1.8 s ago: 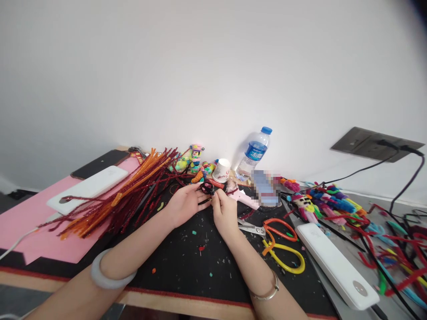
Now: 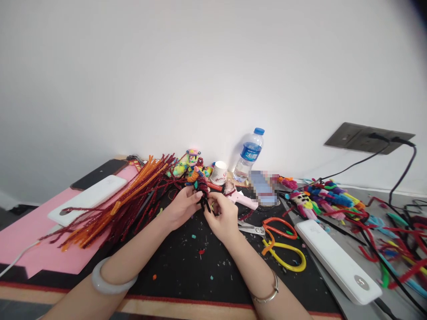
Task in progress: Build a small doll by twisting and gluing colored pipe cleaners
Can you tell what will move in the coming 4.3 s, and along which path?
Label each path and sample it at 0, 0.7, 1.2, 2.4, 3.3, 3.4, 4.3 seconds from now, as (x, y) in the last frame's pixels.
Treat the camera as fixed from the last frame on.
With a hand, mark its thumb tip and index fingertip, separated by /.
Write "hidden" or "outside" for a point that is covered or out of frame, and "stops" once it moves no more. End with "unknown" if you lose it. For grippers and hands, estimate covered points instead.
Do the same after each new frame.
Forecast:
right hand: (208, 205)/(206, 199) (210, 204)/(208, 200) (209, 203)/(211, 202) (212, 201)/(207, 203) (210, 203)/(208, 208) (211, 204)/(208, 209) (208, 202)/(204, 198)

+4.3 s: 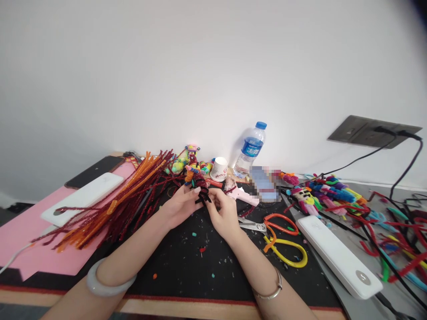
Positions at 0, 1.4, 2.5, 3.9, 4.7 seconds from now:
right hand: (208, 199)/(204, 195) (207, 204)/(204, 203) (207, 198)/(203, 201) (208, 198)/(201, 202) (211, 197)/(208, 205)

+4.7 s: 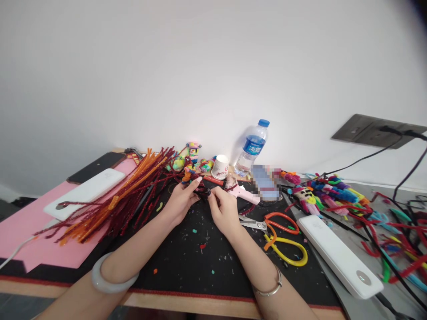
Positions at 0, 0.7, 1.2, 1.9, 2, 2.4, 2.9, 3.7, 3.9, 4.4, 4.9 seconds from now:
dark red pipe cleaner doll with orange and teal parts: (197, 187) (198, 186) (198, 188) (199, 188) (199, 188) (200, 188) (202, 189) (206, 193) (207, 191) (210, 193) (211, 189)
left hand: (203, 180)/(202, 181) (200, 179)/(200, 181) (200, 180)/(200, 185) (202, 181)/(200, 189) (201, 180)/(200, 189) (202, 183)/(203, 185) (204, 186)/(207, 185) (205, 188)/(197, 214) (205, 189)/(194, 199) (208, 198)/(218, 191) (204, 194)/(213, 190)
right hand: (212, 194)/(209, 202) (209, 194)/(208, 188) (200, 202)/(198, 194) (211, 190)/(212, 191) (211, 189)/(213, 191) (215, 187)/(215, 189) (217, 186)/(219, 188) (221, 189)/(223, 191) (221, 187)/(224, 191) (222, 187)/(224, 192) (223, 183)/(225, 187)

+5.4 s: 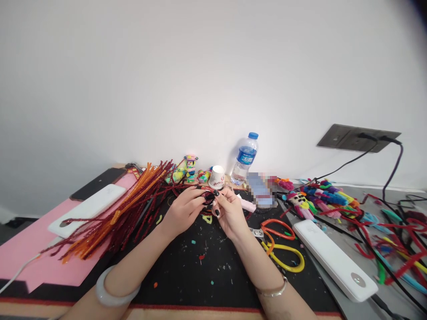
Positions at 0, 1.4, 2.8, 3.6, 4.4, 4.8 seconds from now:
dark red pipe cleaner doll with orange and teal parts: (207, 198) (194, 187) (195, 188) (196, 188) (194, 187) (196, 189)
pale pink hot glue gun: (245, 204) (243, 186) (230, 199) (222, 201) (232, 195) (227, 194)
left hand: (201, 203)/(209, 200) (193, 193)/(193, 194) (195, 194)/(194, 194) (195, 194)/(194, 194) (193, 193)/(193, 193) (196, 195)/(195, 196)
right hand: (218, 191)/(220, 197) (235, 195)/(234, 185) (222, 206)/(224, 201) (218, 208)/(219, 203) (228, 199)/(227, 194) (237, 204)/(235, 190)

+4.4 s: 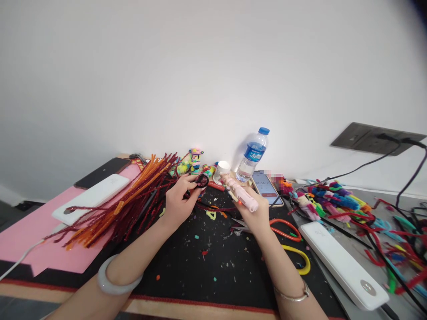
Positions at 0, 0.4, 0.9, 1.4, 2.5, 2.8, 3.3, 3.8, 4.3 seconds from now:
dark red pipe cleaner doll with orange and teal parts: (200, 182) (203, 185) (213, 193) stops
left hand: (199, 189)/(199, 189) (202, 191)/(201, 192) (209, 199)/(212, 203) (208, 198)/(211, 199) (207, 199)/(215, 198) (207, 198)/(214, 197) (205, 197)/(214, 195) (205, 198)/(213, 197) (205, 197)/(211, 198)
right hand: (235, 197)/(234, 191) (242, 202)/(241, 188) (222, 194)/(226, 203) (225, 191)/(223, 201) (224, 185)/(227, 199) (224, 187)/(223, 197) (222, 192)/(218, 199) (224, 194)/(219, 201) (224, 193)/(220, 202)

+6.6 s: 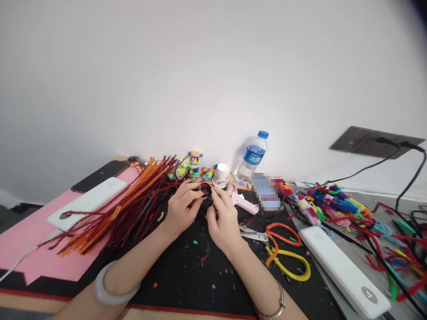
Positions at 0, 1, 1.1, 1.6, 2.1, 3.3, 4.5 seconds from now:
right hand: (214, 205)/(207, 188) (216, 192)/(217, 202) (216, 192)/(217, 202) (218, 191)/(216, 196) (219, 193)/(216, 198) (220, 199)/(210, 192) (219, 199)/(210, 193)

